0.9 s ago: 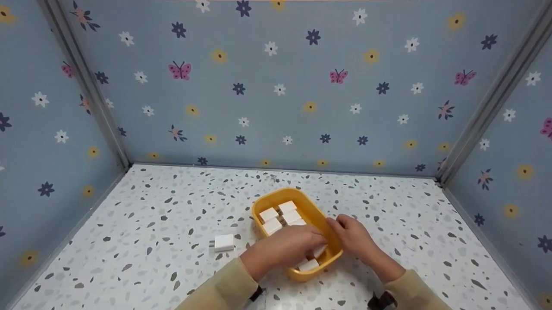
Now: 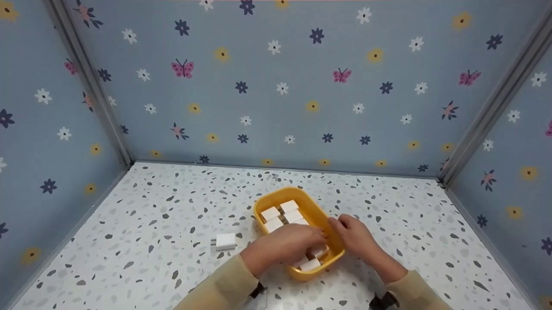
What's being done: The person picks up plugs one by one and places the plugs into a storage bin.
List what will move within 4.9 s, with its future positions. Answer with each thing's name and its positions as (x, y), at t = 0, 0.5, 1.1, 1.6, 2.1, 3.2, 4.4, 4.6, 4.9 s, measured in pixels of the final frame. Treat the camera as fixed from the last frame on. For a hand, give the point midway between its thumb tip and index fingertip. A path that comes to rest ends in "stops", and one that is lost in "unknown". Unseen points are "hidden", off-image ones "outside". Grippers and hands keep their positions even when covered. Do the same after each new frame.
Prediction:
white plug: (225, 242) (225, 242) (225, 242) (225, 242) (225, 240) (228, 235) (258, 225) (266, 221) (278, 218)
left hand: (308, 243) (305, 223) (264, 197) (233, 204) (230, 226) (229, 232) (259, 221) (267, 218) (279, 217)

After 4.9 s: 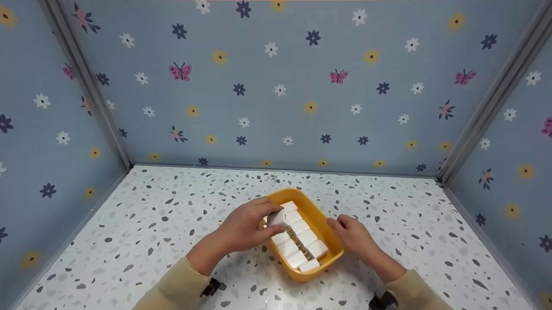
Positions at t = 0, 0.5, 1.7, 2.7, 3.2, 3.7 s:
white plug: (276, 219) (295, 223) (324, 237) (330, 247) (330, 249) hidden
left hand: (278, 218) (295, 220) (322, 237) (327, 246) (328, 249) unknown

